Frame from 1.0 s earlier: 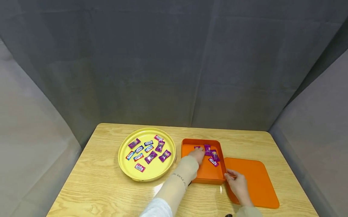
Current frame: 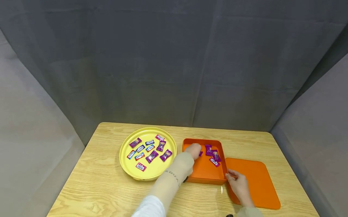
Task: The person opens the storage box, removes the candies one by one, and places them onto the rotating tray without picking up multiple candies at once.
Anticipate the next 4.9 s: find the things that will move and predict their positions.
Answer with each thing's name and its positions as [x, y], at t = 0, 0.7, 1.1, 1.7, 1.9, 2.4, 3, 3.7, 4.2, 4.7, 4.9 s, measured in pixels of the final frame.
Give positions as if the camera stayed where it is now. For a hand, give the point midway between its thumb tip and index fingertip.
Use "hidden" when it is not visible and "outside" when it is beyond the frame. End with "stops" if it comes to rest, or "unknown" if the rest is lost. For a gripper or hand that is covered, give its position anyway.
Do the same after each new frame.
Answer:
purple wrapped candy: [200, 154] [194, 141] [169, 145] [160, 161] [160, 162] [161, 162] [156, 161] stops
left hand: [204, 153] [198, 143] [174, 147] [164, 162] [164, 161] [164, 161] [178, 141] [209, 146] [220, 157] [219, 164] [218, 165]

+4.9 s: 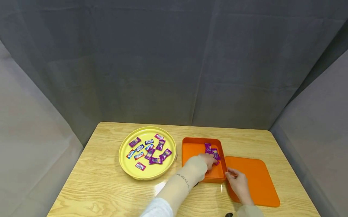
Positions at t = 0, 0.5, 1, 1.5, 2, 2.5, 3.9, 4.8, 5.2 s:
pink and white wrapped candy: [216, 163] hidden hidden hidden hidden [197, 143] [161, 149] [158, 152] [156, 154]
left hand: [218, 163] [218, 161] [213, 163] [210, 163] [210, 158] [202, 144] [164, 151] [182, 135] [199, 139]

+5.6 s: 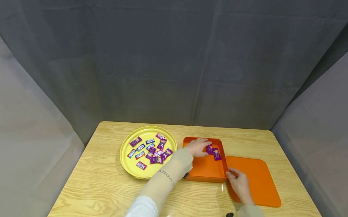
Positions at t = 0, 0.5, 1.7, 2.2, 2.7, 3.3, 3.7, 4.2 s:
purple wrapped candy: [209, 149] [211, 152] [209, 147] [207, 148] [208, 158] [205, 160] [208, 151] hidden
left hand: [214, 147] [217, 152] [214, 156] [214, 156] [208, 156] [207, 155] [210, 152] unknown

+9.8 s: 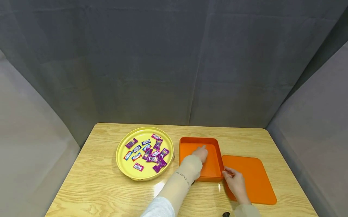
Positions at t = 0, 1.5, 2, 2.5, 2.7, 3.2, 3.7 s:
purple wrapped candy: hidden hidden [205, 147] [183, 146] [170, 148] [153, 161] [150, 166]

